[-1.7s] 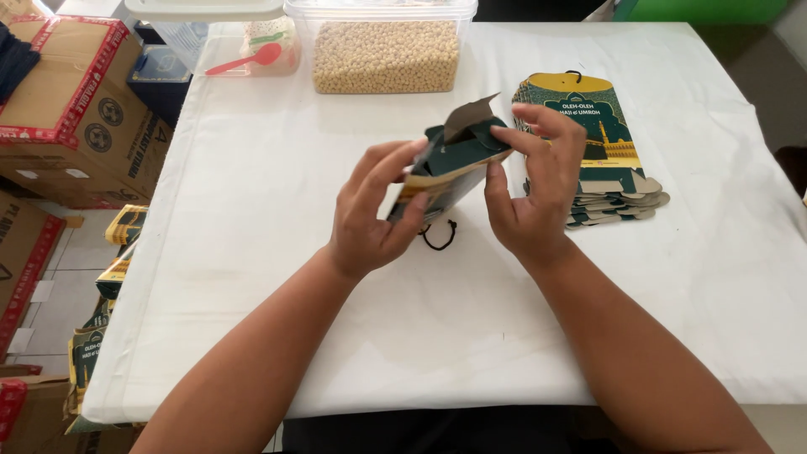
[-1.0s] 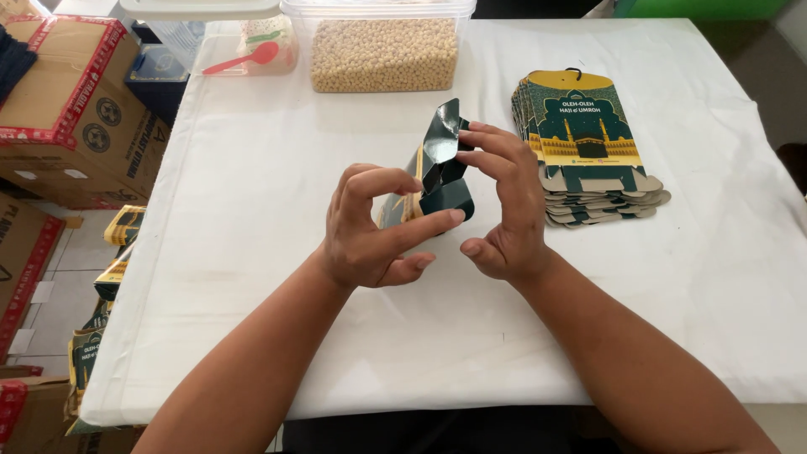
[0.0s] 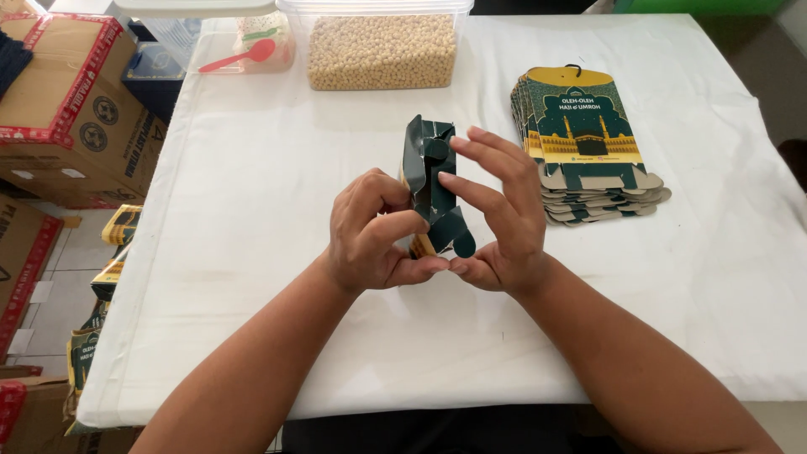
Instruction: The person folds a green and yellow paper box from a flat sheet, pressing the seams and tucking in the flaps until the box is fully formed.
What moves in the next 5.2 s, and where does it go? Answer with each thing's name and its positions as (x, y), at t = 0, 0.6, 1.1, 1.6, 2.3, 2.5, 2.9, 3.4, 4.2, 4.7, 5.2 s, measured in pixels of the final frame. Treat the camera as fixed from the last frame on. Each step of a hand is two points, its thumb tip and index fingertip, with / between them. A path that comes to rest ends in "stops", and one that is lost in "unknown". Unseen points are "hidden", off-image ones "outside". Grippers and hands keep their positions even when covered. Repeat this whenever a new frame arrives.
green and yellow paper box: (431, 189) (427, 191) (432, 173) (428, 154) (441, 155) (452, 163) (452, 165) (445, 165) (424, 171) stops
left hand: (444, 270)/(428, 224) (427, 240)/(416, 216) (437, 227)/(435, 197) (418, 186)/(387, 133) (418, 179)/(398, 139) (427, 185)/(423, 152) (427, 189)/(428, 159) (441, 195)/(427, 172) (432, 187)/(429, 182) (426, 194)/(426, 178) (427, 201)/(432, 179)
right hand: (447, 275)/(442, 183) (438, 248)/(450, 221) (447, 227)/(438, 202) (471, 258)/(458, 174) (489, 176)/(476, 155) (452, 181)/(462, 160) (439, 182)/(451, 183) (447, 176)/(456, 192) (439, 188)/(436, 167) (429, 200)/(426, 171) (432, 194)/(440, 185)

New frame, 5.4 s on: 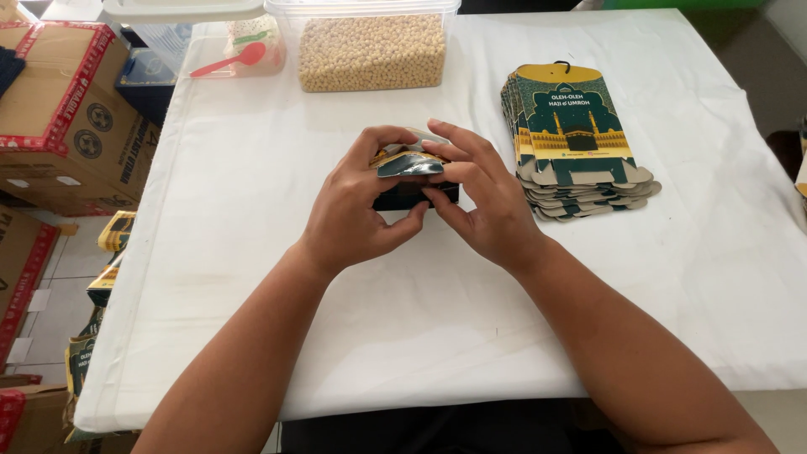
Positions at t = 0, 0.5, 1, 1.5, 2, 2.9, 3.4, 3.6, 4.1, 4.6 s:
green and yellow paper box: (414, 173) (410, 175) (412, 159) (401, 150) (410, 159) (433, 183) (435, 176) stops
left hand: (424, 203)/(424, 180) (425, 195)/(412, 193) (411, 184)/(395, 142) (395, 163)/(333, 107) (430, 250)/(372, 88) (451, 236)/(436, 180) (443, 220)/(424, 178) (444, 222)/(417, 178) (451, 235)/(420, 173) (455, 240)/(428, 167)
right hand: (424, 190)/(431, 178) (417, 213)/(428, 153) (443, 182)/(458, 147) (435, 193)/(478, 129) (422, 226)/(441, 157) (455, 198)/(463, 152) (441, 186)/(451, 128) (448, 181)/(451, 129) (453, 175)/(461, 133) (449, 193)/(464, 128)

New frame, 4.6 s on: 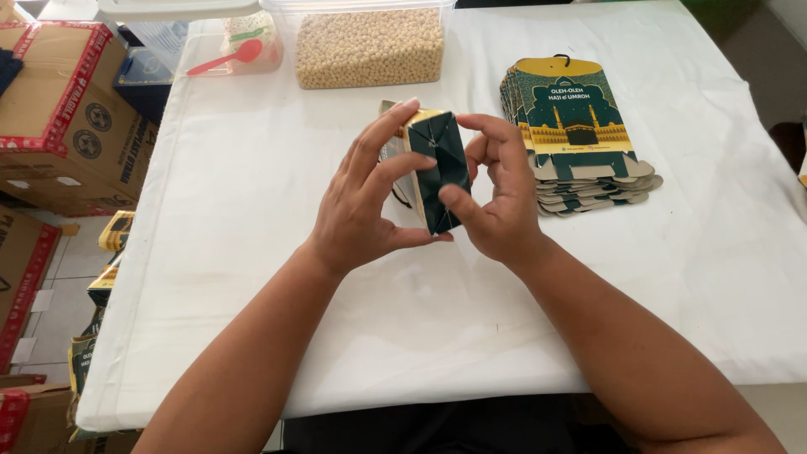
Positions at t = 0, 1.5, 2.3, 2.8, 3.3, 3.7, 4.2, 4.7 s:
green and yellow paper box: (430, 168) (428, 178) (407, 94) (423, 165) (398, 161) (381, 147) (425, 180) (421, 176)
left hand: (454, 236)/(426, 163) (423, 221)/(402, 161) (330, 117)/(322, 88) (412, 167)/(350, 88) (421, 193)/(339, 82) (411, 173)/(328, 86) (445, 211)/(404, 119) (400, 210)/(382, 109)
right hand: (448, 188)/(462, 123) (433, 208)/(451, 159) (443, 153)/(479, 104) (455, 147)/(482, 103) (467, 166)/(446, 112) (479, 142)/(474, 144) (464, 226)/(443, 187) (477, 165)/(446, 156)

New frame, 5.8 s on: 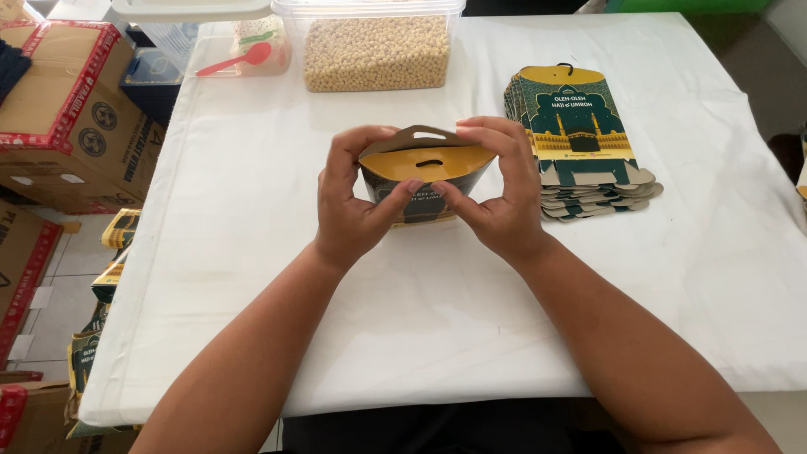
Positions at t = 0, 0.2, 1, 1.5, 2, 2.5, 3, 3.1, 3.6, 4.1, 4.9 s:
green and yellow paper box: (424, 177) (424, 183) (430, 189) (429, 183) (417, 154) (321, 164) outside (68, 279) (110, 260) (125, 235) hidden
left hand: (416, 181)/(383, 132) (422, 182)/(396, 175) (398, 167)/(377, 97) (420, 183)/(428, 169) (424, 192)/(380, 129) (331, 211)/(262, 141) outside (77, 290)/(47, 272) (101, 268)/(88, 258) (392, 163)/(392, 145) (433, 237)/(437, 218)
right hand: (431, 182)/(460, 134) (431, 185)/(459, 166) (473, 155)/(473, 119) (481, 145)/(432, 142) (440, 157)/(435, 135) (455, 159)/(439, 154) (444, 170)/(429, 182) (443, 170)/(429, 182) (411, 185)/(415, 186) (424, 173)/(421, 174) (554, 116)/(567, 123)

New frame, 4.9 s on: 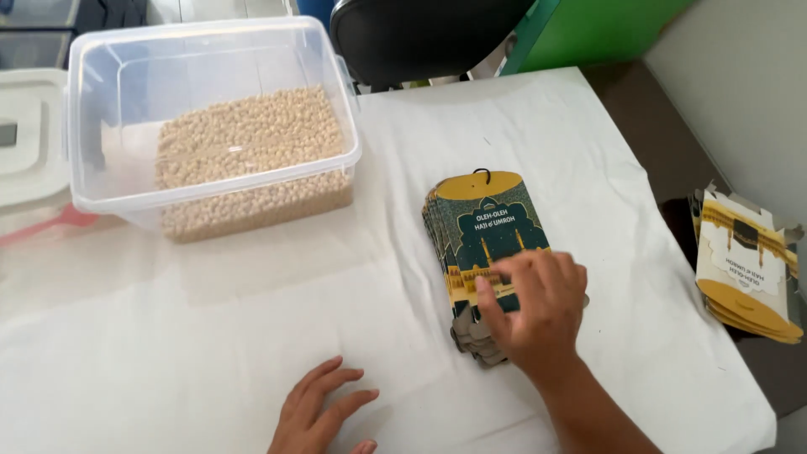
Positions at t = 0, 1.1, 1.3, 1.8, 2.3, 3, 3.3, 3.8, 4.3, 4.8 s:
green and yellow paper box: (498, 250) (344, 352) (347, 317) (326, 343) (324, 378) (366, 410) (358, 425) (360, 427) (364, 427) (361, 434)
left hand: (374, 438)/(373, 394) (230, 365)/(287, 344) (301, 374)/(297, 343) (339, 439)/(251, 380) (361, 433)/(252, 386) outside outside outside/(323, 450) outside outside
right hand: (484, 280)/(497, 277) (405, 431)/(407, 433) (454, 377)/(457, 375) (361, 420)/(371, 347) outside/(418, 386) outside/(393, 439) outside/(398, 449) outside outside outside

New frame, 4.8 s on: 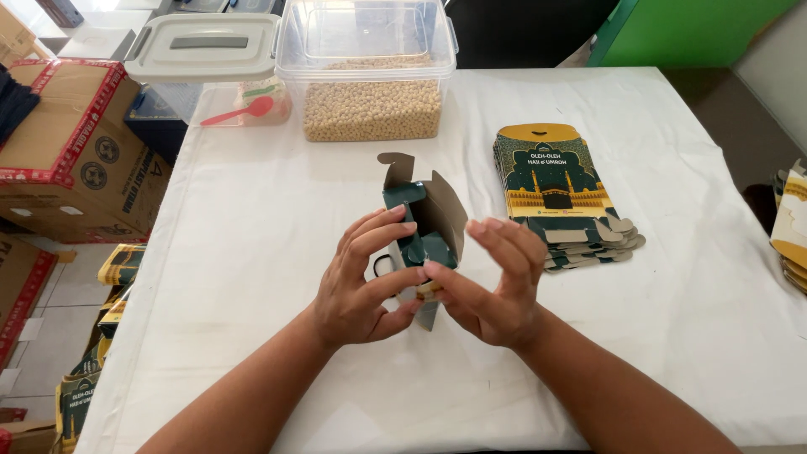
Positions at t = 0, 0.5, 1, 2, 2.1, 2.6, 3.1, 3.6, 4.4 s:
green and yellow paper box: (420, 242) (417, 238) (443, 216) (421, 235) (421, 233) (420, 225) (408, 208) (418, 214) (432, 226)
left hand: (426, 299)/(431, 273) (389, 273)/(328, 186) (412, 251)/(408, 217) (438, 302)/(439, 274) (439, 297)/(437, 264) (429, 283)/(413, 259) (416, 256)/(386, 223) (396, 230)/(381, 206) (416, 242)/(423, 224)
right hand: (438, 294)/(427, 271) (423, 288)/(463, 253) (465, 213)/(476, 182) (428, 327)/(428, 262) (422, 328)/(429, 257) (447, 265)/(444, 263) (418, 321)/(406, 250) (498, 248)/(502, 206) (434, 244)/(430, 224)

